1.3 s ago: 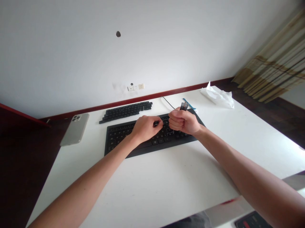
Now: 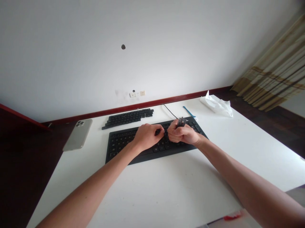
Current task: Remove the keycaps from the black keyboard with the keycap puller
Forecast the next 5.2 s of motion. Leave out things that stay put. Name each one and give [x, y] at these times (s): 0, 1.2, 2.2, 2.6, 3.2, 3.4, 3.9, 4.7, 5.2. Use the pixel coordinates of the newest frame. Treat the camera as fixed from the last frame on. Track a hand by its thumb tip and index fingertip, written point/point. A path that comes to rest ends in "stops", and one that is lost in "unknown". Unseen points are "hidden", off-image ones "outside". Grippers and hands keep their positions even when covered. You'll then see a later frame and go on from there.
black keycap puller: [180, 125] [180, 113] [175, 116] [174, 118] [175, 119] [174, 118] [174, 118] [178, 116] [175, 117]
long black keycap: [170, 139] [157, 122] [159, 121] [133, 112] [149, 121] [148, 121] [142, 119] [137, 120] [138, 121]
left hand: [163, 131]/[163, 134] [160, 124]/[160, 123] [156, 123]/[159, 118] [137, 112]/[138, 111] [147, 122]/[147, 122] [147, 122]/[146, 122] [146, 120]/[144, 121] [140, 114]/[136, 118] [114, 132]/[117, 131]
right hand: [173, 134]/[184, 133] [169, 116]/[172, 119] [166, 121]/[167, 121] [167, 120]/[168, 121] [167, 120]/[168, 122] [167, 120]/[168, 122] [166, 120]/[168, 122] [170, 116]/[170, 118] [167, 117]/[171, 122]

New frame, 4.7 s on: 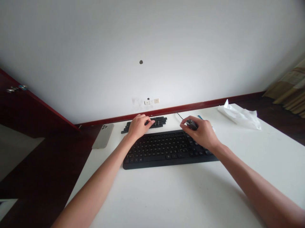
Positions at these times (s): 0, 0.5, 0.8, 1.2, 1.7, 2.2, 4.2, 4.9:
black keycap puller: [191, 125] [189, 125] [185, 127] [191, 129] [191, 122] [148, 129] [140, 161] [141, 162]
black keyboard: [174, 148] [174, 148] [171, 148] [175, 154] [170, 162] stops
left hand: [155, 121]/[150, 124] [131, 135]/[134, 135] [135, 137]/[138, 137] [138, 141]/[140, 141] [133, 137]/[136, 136] [129, 166]/[129, 164] unknown
right hand: [183, 125]/[183, 126] [180, 125]/[184, 130] [183, 128]/[186, 130] [187, 130]/[192, 133] [186, 125]/[188, 124] [138, 124]/[142, 136] [136, 173]/[129, 175] [136, 173]/[132, 179]

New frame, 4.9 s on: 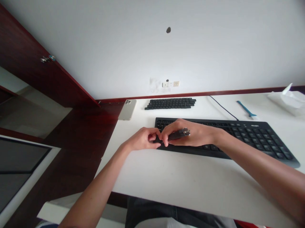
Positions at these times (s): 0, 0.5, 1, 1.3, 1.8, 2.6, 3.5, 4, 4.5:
black keycap puller: [176, 135] [177, 133] [178, 132] [177, 131] [176, 136] [175, 135] [154, 129] [152, 127] [147, 129]
left hand: [159, 145]/[160, 142] [159, 145]/[157, 141] [160, 145]/[157, 141] [159, 145]/[155, 141] [160, 144]/[157, 142] [159, 144]/[159, 141] [157, 144]/[156, 142] [157, 142]/[158, 139] [155, 142]/[154, 139]
right hand: [171, 145]/[165, 148] [172, 145]/[166, 146] [172, 141]/[168, 145] [173, 141]/[167, 143] [172, 146]/[168, 149] [170, 143]/[167, 147] [156, 142]/[156, 140] [153, 136]/[155, 136] [145, 137]/[149, 138]

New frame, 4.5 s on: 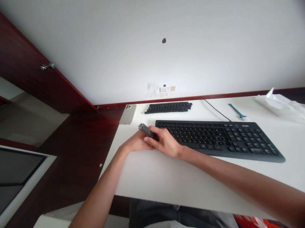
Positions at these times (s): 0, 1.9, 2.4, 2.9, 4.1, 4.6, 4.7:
black keycap puller: [149, 132] [156, 141] [148, 164] [140, 186] [139, 181] [137, 183] [137, 183]
small black keycap: hidden hidden [154, 132] [150, 116] [149, 113] stops
left hand: [156, 145]/[155, 141] [159, 143]/[162, 130] [154, 134]/[153, 132] [150, 119]/[150, 118] [146, 116]/[149, 115] stops
right hand: [147, 139]/[151, 140] [146, 143]/[154, 147] [133, 206]/[138, 198] [133, 194]/[144, 184] [133, 183]/[144, 180] [134, 185]/[141, 182] [134, 185]/[141, 181]

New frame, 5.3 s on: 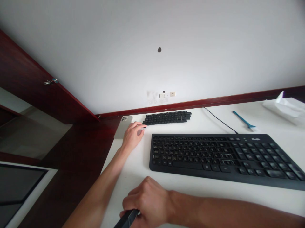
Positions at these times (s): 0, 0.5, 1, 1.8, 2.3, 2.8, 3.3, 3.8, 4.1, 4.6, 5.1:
black keycap puller: [127, 219] [132, 200] [170, 130] [158, 135] [164, 142] [162, 144] [164, 144] [162, 146] [161, 143] [158, 146] [160, 144]
left hand: [143, 130]/[147, 127] [142, 129]/[146, 128] [152, 149]/[155, 149] [160, 164]/[160, 162] [160, 163]/[159, 162] [160, 164]/[159, 162] [159, 165]/[157, 162] stops
right hand: [122, 226]/[134, 217] [128, 209]/[139, 205] [159, 129]/[171, 136] [148, 139]/[147, 143] [153, 138]/[164, 145] [150, 142]/[164, 149] [152, 143]/[162, 153] [150, 146]/[161, 154] [150, 147]/[161, 153] [146, 148]/[158, 156] [150, 146]/[159, 153]

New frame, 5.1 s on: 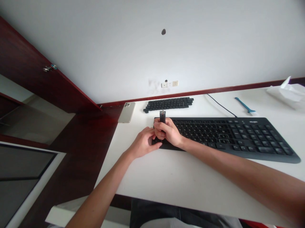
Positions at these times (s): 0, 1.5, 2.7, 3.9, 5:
right hand: [154, 125]/[162, 131] [157, 123]/[168, 128] [156, 126]/[167, 129] [155, 123]/[163, 129] [153, 131]/[162, 136]

